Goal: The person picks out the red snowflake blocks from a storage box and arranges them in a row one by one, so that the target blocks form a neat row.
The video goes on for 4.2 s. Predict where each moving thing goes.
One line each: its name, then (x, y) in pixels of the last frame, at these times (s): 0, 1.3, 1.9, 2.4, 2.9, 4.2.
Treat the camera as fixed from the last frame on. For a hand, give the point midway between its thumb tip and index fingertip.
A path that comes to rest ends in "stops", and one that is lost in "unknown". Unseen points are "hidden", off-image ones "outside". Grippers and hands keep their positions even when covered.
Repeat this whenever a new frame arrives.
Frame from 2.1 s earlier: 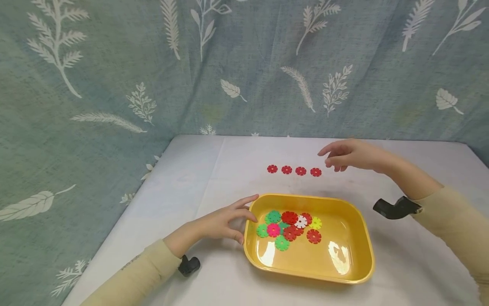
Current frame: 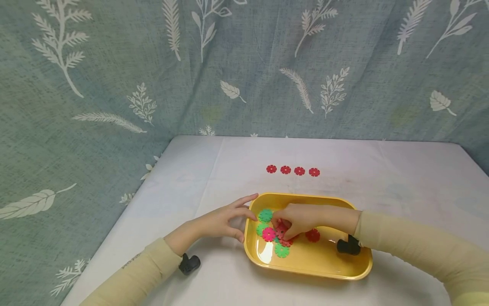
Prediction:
red snowflake block: (281, 228) (286, 200) (317, 160) (330, 160) (331, 167) (330, 172)
right hand: (271, 235) (275, 201) (306, 163) (317, 161) (319, 168) (319, 173)

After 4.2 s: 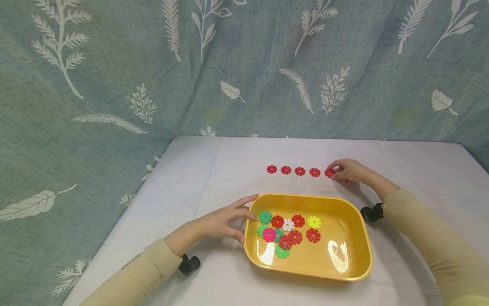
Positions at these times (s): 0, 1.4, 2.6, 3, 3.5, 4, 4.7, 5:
red snowflake block: (277, 222) (277, 222) (277, 222) (278, 227) (276, 232) (274, 232) (273, 232) (274, 219)
right hand: (319, 174) (308, 185) (267, 223) (268, 229) (268, 233) (264, 232) (262, 233) (265, 220)

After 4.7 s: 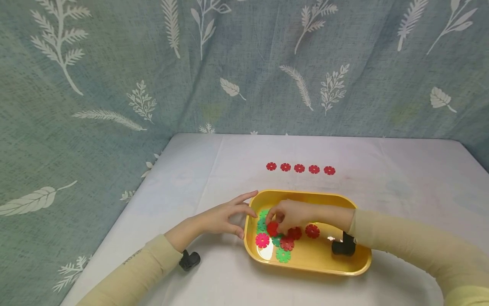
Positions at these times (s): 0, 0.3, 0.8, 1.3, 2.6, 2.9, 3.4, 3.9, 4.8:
red snowflake block: (273, 229) (273, 216) (289, 185) (321, 165) (348, 169) (347, 170) stops
right hand: (262, 229) (265, 216) (280, 185) (311, 165) (338, 168) (337, 170) (337, 171) (335, 173) (337, 152)

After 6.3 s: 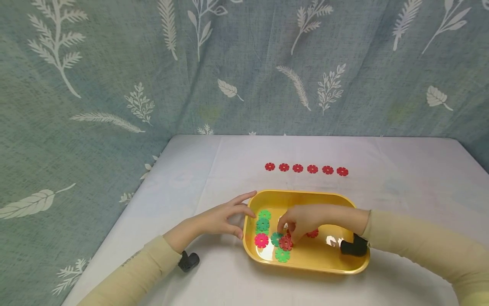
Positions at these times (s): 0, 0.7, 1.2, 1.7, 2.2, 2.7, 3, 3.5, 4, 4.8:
red snowflake block: (286, 243) (285, 246) (284, 249) (284, 232) (293, 203) (321, 173) (338, 161) (356, 157) (360, 163) (357, 172)
right hand: (277, 238) (275, 246) (274, 248) (273, 232) (283, 204) (310, 174) (327, 161) (344, 156) (348, 162) (346, 170)

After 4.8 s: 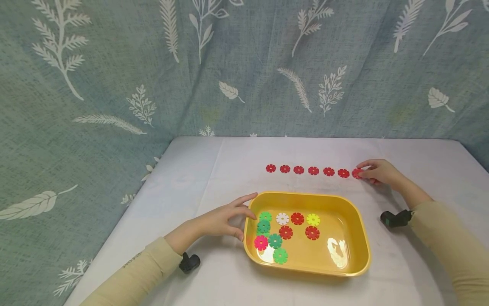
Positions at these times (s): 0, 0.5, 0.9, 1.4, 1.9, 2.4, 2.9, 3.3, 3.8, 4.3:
right hand: (347, 172) (346, 174) (346, 175) (346, 174) (351, 153) (321, 162) (290, 189) (278, 206) (276, 225) (275, 235)

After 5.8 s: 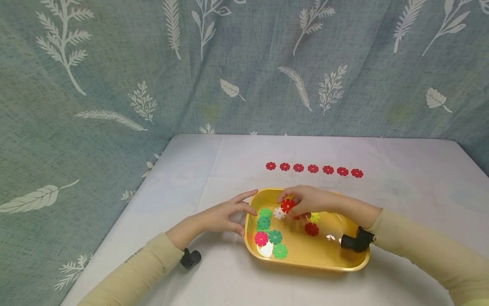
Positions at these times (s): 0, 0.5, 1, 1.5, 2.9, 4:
red snowflake block: (287, 205) (300, 189) (321, 181) (334, 198) (375, 169) (370, 175)
right hand: (273, 211) (286, 194) (310, 179) (318, 185) (368, 162) (361, 176)

